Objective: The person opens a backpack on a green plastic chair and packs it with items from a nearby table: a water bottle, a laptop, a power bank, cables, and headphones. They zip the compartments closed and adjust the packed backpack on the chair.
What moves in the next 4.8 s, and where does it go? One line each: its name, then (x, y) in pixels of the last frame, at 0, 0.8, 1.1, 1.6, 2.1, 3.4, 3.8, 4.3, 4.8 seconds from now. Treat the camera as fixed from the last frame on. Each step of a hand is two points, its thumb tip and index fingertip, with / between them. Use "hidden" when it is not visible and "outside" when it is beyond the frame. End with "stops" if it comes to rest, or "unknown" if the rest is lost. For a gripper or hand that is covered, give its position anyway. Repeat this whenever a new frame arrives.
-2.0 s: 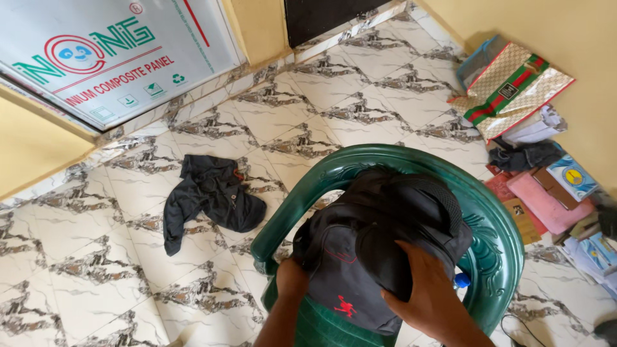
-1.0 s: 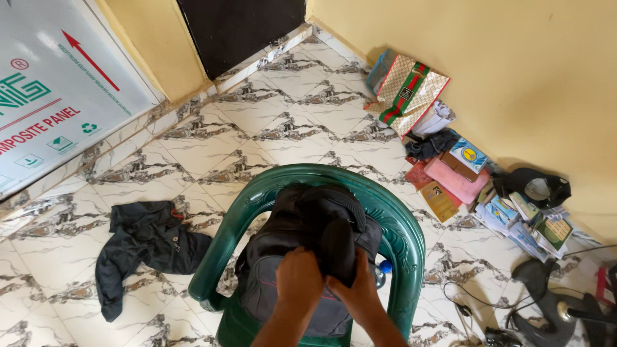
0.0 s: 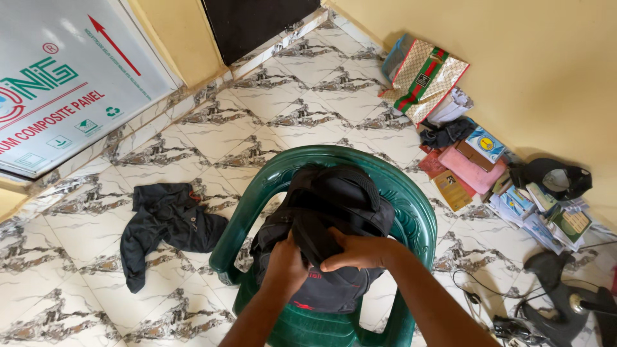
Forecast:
black backpack with red logo: (323, 236) (325, 235) (321, 233) (320, 238) (320, 248) (325, 244) (322, 242) (322, 241) (323, 235)
black oval case: (316, 239) (368, 280) (375, 260) (361, 251) (360, 251) hidden hidden hidden hidden
left hand: (309, 254)/(300, 229) (318, 267)/(322, 256) (344, 278)/(347, 272) (333, 326)/(338, 322) outside outside outside/(340, 342) (331, 331)/(335, 322) (331, 300)/(334, 286)
right hand: (323, 270)/(326, 234) (362, 308)/(379, 261) (368, 287)/(375, 248) (359, 268)/(369, 235) (359, 274)/(371, 241) (319, 291)/(329, 271) (372, 284)/(373, 295) (358, 291)/(355, 295) (356, 296)/(367, 288)

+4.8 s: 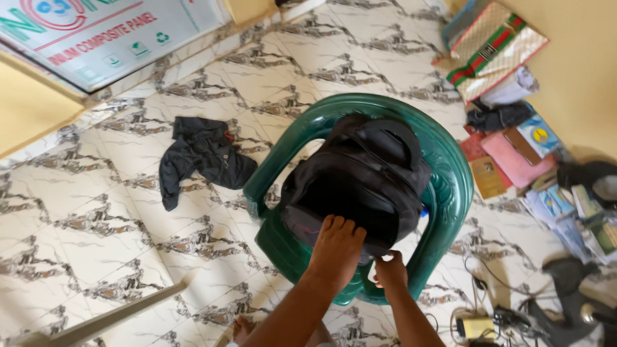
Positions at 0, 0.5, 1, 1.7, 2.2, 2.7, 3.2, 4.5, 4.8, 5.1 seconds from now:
black backpack with red logo: (355, 188) (362, 182) (346, 177) (346, 177) (346, 177) (346, 177) (346, 177) (346, 177) (357, 180) (357, 179)
bunch of keys: hidden hidden hidden outside outside outside outside (367, 247) (391, 228) (384, 215)
left hand: (354, 247)/(359, 235) (315, 260)/(320, 226) outside outside outside outside outside (334, 234)/(341, 229) (343, 213)/(351, 189) (349, 211)/(358, 180)
right hand: (373, 252)/(385, 248) (389, 234)/(401, 224) (205, 283)/(218, 286) outside outside outside outside (371, 240)/(362, 235) (391, 240)/(390, 226) (382, 221)/(385, 209)

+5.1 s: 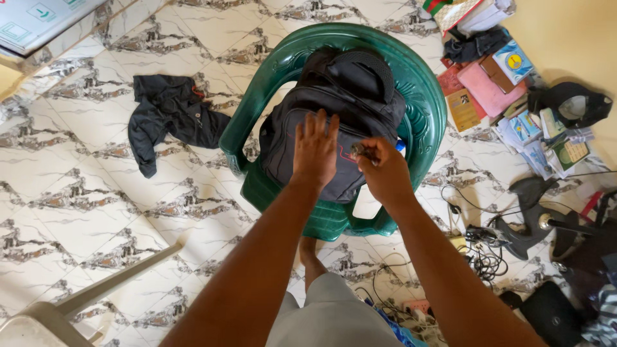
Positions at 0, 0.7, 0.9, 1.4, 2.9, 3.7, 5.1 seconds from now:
black backpack with red logo: (333, 120) (332, 122) (331, 122) (329, 125) (282, 132) stops
bunch of keys: (360, 150) (319, 145) hidden hidden hidden hidden hidden
left hand: (326, 151)/(332, 119) (317, 176)/(318, 167) (312, 189)/(313, 177) (316, 194)/(315, 185) outside outside outside
right hand: (358, 156)/(360, 145) (319, 147)/(313, 137) (311, 166)/(302, 159) (322, 186)/(323, 189) (264, 139)/(268, 127) outside (108, 341)/(119, 337)

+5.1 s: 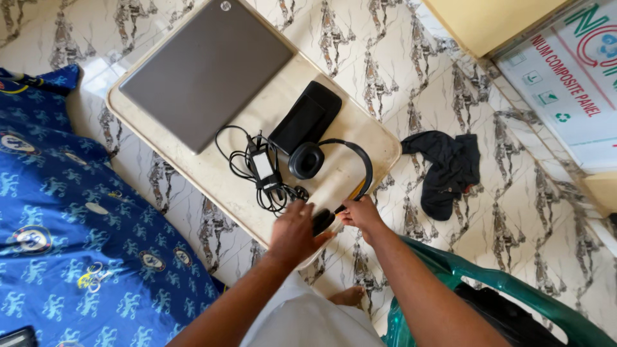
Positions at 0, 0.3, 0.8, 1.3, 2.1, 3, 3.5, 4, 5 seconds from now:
black backpack with red logo: (501, 320) (501, 320) (501, 320) (501, 320) (501, 320) (501, 320) (501, 320) outside (497, 343)
gray HP laptop: (205, 72) (206, 69) (207, 68) (207, 66) (209, 44) (515, 326) outside outside hidden
left hand: (321, 229)/(307, 203) (177, 123)/(166, 144) (188, 112)/(182, 132) (192, 107)/(187, 124) (192, 84)/(203, 79) (477, 301)/(462, 266) outside outside outside
right hand: (344, 199)/(342, 203) (345, 199)/(349, 208) (361, 193)/(370, 201) (268, 132)/(276, 106) (341, 124)/(349, 107) outside outside outside unknown

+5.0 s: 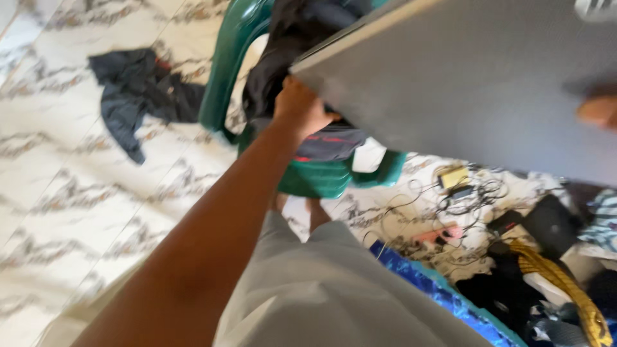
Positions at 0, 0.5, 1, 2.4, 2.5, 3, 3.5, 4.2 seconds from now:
black backpack with red logo: (294, 87) (314, 108) (316, 88) (306, 128) (306, 136) (312, 124) (315, 118) (307, 133)
gray HP laptop: hidden hidden outside (396, 10) (366, 22) (318, 81) (333, 82) (300, 77)
left hand: (338, 118)/(322, 78) (331, 110)/(311, 55) (352, 100)/(324, 93) (327, 104)/(326, 104) (328, 106)/(328, 96) (314, 119)/(312, 117) (297, 125)/(292, 112) (327, 119)/(321, 105)

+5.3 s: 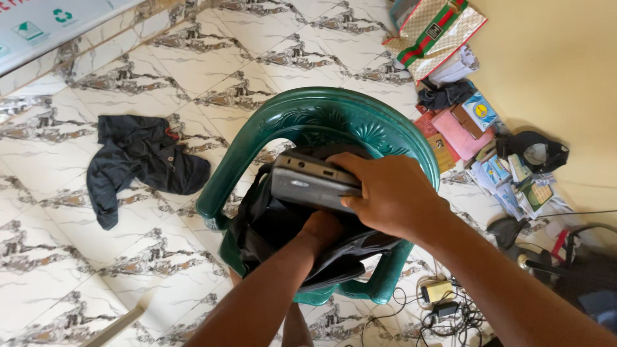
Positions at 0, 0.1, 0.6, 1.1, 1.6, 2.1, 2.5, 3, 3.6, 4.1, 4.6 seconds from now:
black backpack with red logo: (299, 231) (300, 230) (301, 227) (307, 216) (305, 242) (315, 237) (319, 226) (319, 227) (319, 221) (325, 206) (324, 207)
gray HP laptop: (316, 183) (318, 180) (323, 177) (331, 185) (322, 219) (308, 216) (317, 212) (322, 220) (335, 216) (335, 216) hidden
left hand: (342, 228)/(342, 226) (343, 228)/(344, 226) (352, 234)/(352, 230) (322, 219)/(320, 221) (315, 233)/(313, 236) (282, 221)/(265, 215) (269, 205)/(271, 178) (288, 190)/(279, 178) (279, 187)/(274, 181) (283, 183)/(277, 179) (281, 186)/(277, 174)
right hand: (341, 203)/(328, 159) (339, 201)/(327, 159) (343, 201)/(332, 157) (347, 202)/(339, 171) (313, 225)/(306, 198) (310, 224)/(310, 193) (306, 216)/(316, 189) (306, 216)/(319, 184) (342, 195)/(347, 176) (385, 200)/(397, 185) (382, 212)/(389, 197)

